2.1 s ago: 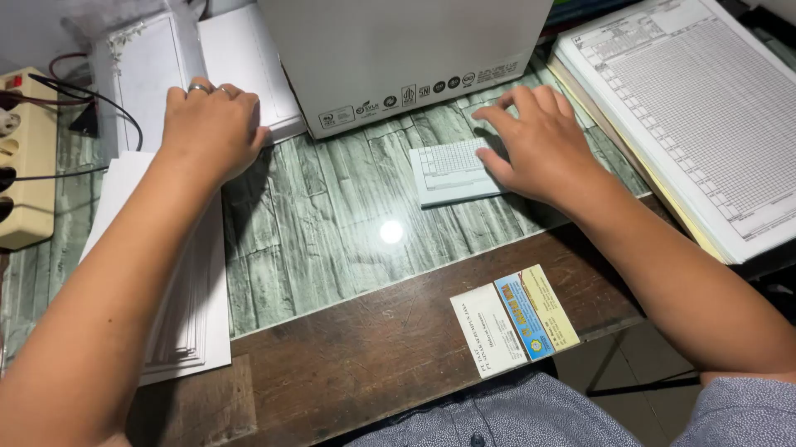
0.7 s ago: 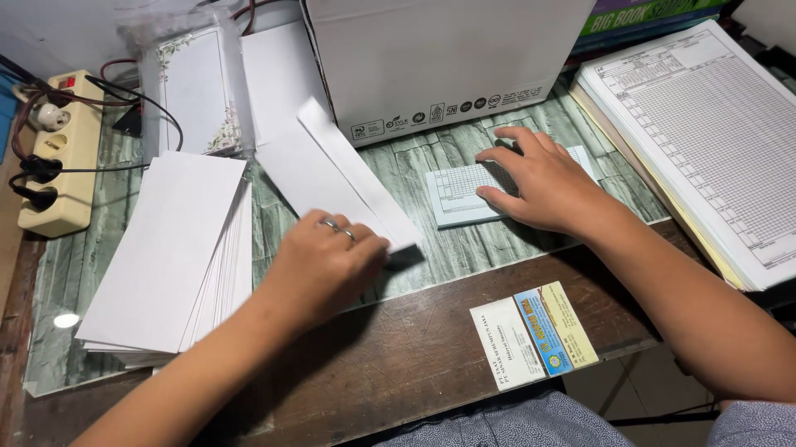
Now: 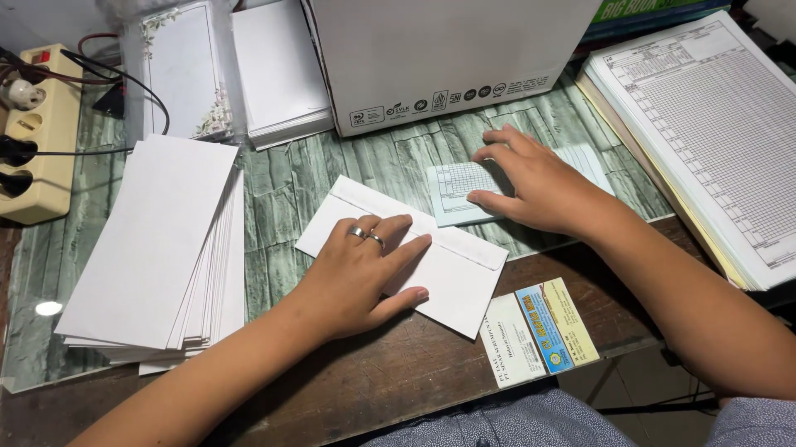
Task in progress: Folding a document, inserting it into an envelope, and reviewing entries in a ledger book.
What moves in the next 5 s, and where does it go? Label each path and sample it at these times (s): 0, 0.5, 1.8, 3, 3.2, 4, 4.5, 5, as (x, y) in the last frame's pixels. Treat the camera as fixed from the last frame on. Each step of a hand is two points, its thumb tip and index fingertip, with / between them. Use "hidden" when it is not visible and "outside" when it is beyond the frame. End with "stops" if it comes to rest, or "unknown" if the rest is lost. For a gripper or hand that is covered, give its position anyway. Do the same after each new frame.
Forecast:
white envelope: (402, 256) (419, 272) stops
folded light blue printed form: (520, 185) (508, 222) (436, 201) (436, 192) (441, 193) (444, 213) (441, 205) (432, 187)
left hand: (425, 293)/(425, 241) (433, 264)/(412, 182) (348, 194)/(350, 184) (342, 186)/(347, 184) (345, 189)/(349, 188) (356, 192)/(359, 195) (350, 189)/(353, 190) (333, 181)/(340, 182)
right hand: (477, 200)/(477, 161) (468, 197)/(460, 198) (515, 148)/(510, 150) (521, 138)/(522, 129) (527, 136)/(529, 128) (520, 174)/(500, 168) (522, 160)/(501, 159) (507, 183)/(548, 170)

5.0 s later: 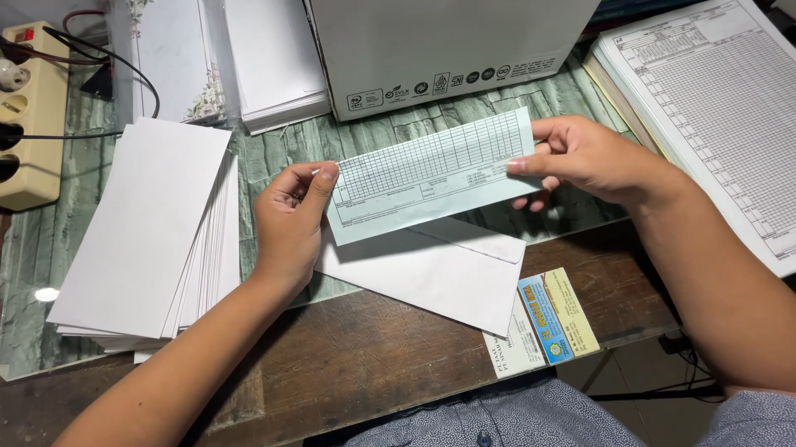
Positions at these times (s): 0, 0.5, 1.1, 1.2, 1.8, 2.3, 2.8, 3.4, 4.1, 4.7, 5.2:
white envelope: (419, 263) (419, 263) (422, 272) (424, 272) (422, 272) (421, 274) (422, 275) (423, 277) (440, 279) stops
folded light blue printed form: (432, 175) (435, 137) (491, 191) (501, 180) (496, 179) (496, 178) (496, 179) (497, 179) (477, 169) (460, 193) (459, 195)
left hand: (329, 169)/(337, 170) (365, 193)/(316, 226) (401, 230)/(385, 200) (405, 236)/(383, 218) (408, 252)/(402, 252) (416, 259)/(412, 248) (416, 262)/(409, 255) (420, 261)/(428, 233) (437, 296)/(431, 251) (442, 306)/(429, 248) (443, 306)/(427, 250)
right hand: (509, 171)/(553, 158) (519, 138)/(509, 135) (515, 164)/(497, 159) (527, 159)/(506, 137) (514, 169)/(505, 139) (518, 166)/(507, 144) (518, 166)/(506, 147) (519, 164)/(508, 145) (504, 174)/(470, 143) (487, 177)/(458, 172) (483, 183)/(455, 178)

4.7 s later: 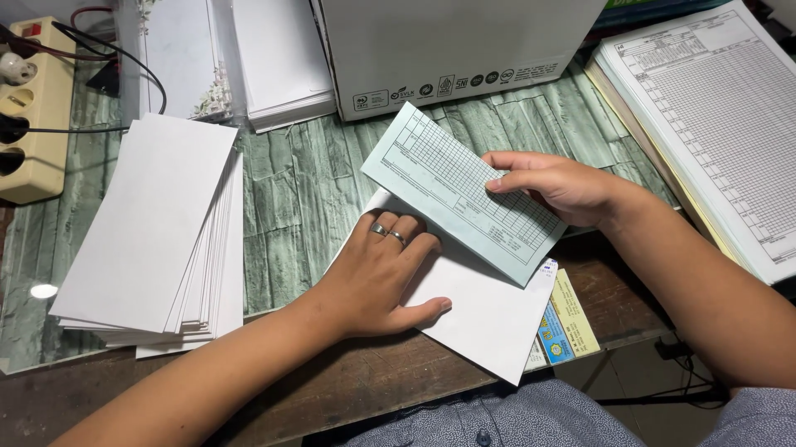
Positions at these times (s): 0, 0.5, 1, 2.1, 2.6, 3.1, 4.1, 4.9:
left hand: (445, 305)/(433, 247) (446, 305)/(431, 250) (447, 307)/(430, 243) (446, 300)/(422, 240) (446, 304)/(413, 238) (455, 331)/(435, 243) (456, 271)/(442, 243) (445, 252)/(411, 228)
right hand: (490, 178)/(462, 173) (486, 184)/(459, 179) (486, 182)/(461, 180) (491, 184)/(460, 174) (486, 185)/(455, 175) (495, 175)/(462, 162) (492, 172)/(462, 160) (490, 176)/(469, 153)

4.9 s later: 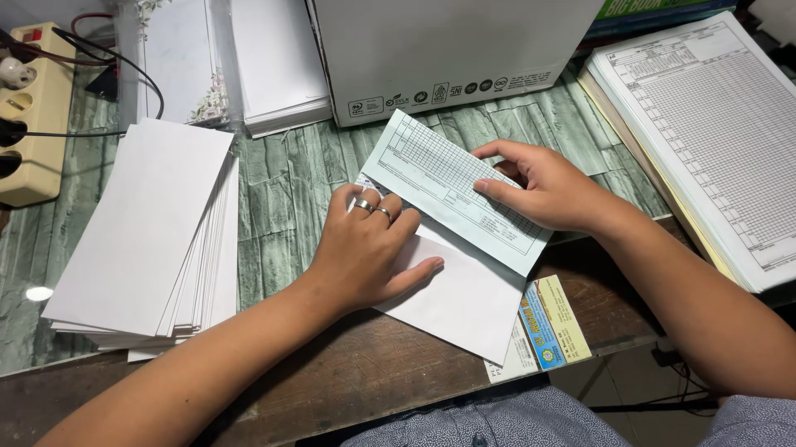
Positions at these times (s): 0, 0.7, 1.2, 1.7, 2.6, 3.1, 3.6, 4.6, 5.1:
white envelope: (429, 272) (438, 257) (440, 261) (443, 257) (443, 254) (443, 253) (446, 256) (437, 235) (433, 231)
folded light blue printed form: (458, 192) (463, 186) (460, 198) (472, 141) (464, 189) (448, 199) (447, 213) (447, 205) hidden
left hand: (437, 257)/(404, 234) (412, 223)/(414, 213) (421, 228)/(415, 214) (424, 225)/(421, 221) (420, 221)/(418, 217) (418, 220)/(417, 216) (422, 227)/(423, 220) (413, 212)/(408, 208) (406, 205)/(401, 199)
right hand: (482, 182)/(462, 160) (483, 175)/(466, 151) (484, 196)/(465, 172) (511, 146)/(504, 125) (484, 190)/(478, 187) (479, 178)/(453, 161) (468, 206)/(445, 186) (498, 195)/(481, 195) (500, 203)/(483, 209)

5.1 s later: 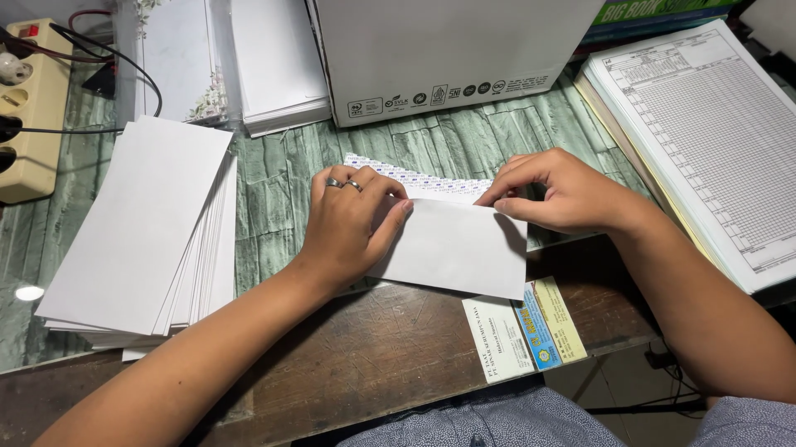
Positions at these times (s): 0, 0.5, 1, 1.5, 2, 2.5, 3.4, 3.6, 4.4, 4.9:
white envelope: (432, 231) (432, 229) (432, 229) (431, 178) (438, 151) (436, 149) (436, 152) (440, 169) (454, 156) (419, 195)
left hand: (405, 205)/(400, 199) (404, 200)/(400, 194) (398, 198)/(396, 191) (390, 180)/(371, 158) (349, 145)/(353, 162) (363, 152)/(355, 172) (361, 150)/(355, 158) (363, 163)/(342, 139) (369, 167)/(359, 139) (404, 214)/(407, 237)
right hand: (499, 204)/(482, 210) (483, 221)/(479, 215) (487, 228)/(485, 208) (490, 166)/(483, 119) (534, 110)/(520, 107) (509, 132)/(503, 126) (516, 132)/(509, 122) (517, 141)/(512, 105) (527, 118)/(526, 111) (494, 228)/(478, 219)

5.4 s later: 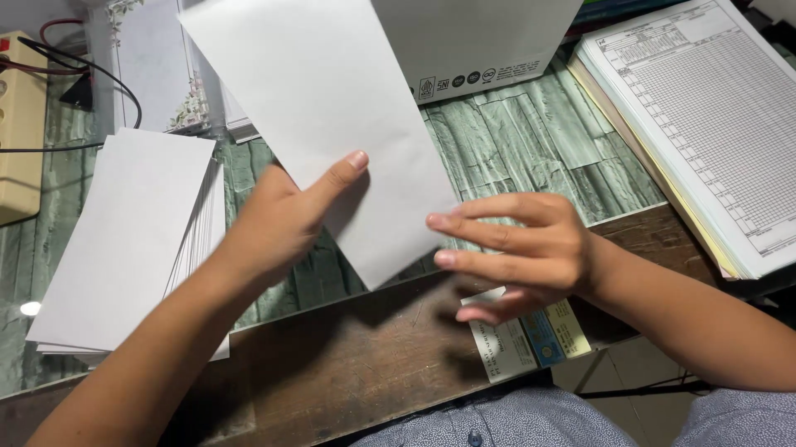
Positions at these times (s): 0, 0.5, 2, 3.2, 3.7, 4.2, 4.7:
white envelope: (326, 130) (91, 116) (119, 241) (138, 235) (130, 238) stops
left hand: (361, 159)/(375, 146) (72, 115)/(76, 85) (201, 200)/(62, 115) (204, 163)/(119, 126) (230, 164)/(95, 79) (342, 231)/(318, 161) (428, 295)/(418, 209)
right hand: (457, 314)/(441, 256) (457, 213)/(440, 183) (452, 218)/(428, 191) (452, 220)/(430, 190) (456, 219)/(435, 188) (457, 222)/(435, 192) (567, 125)/(593, 73)

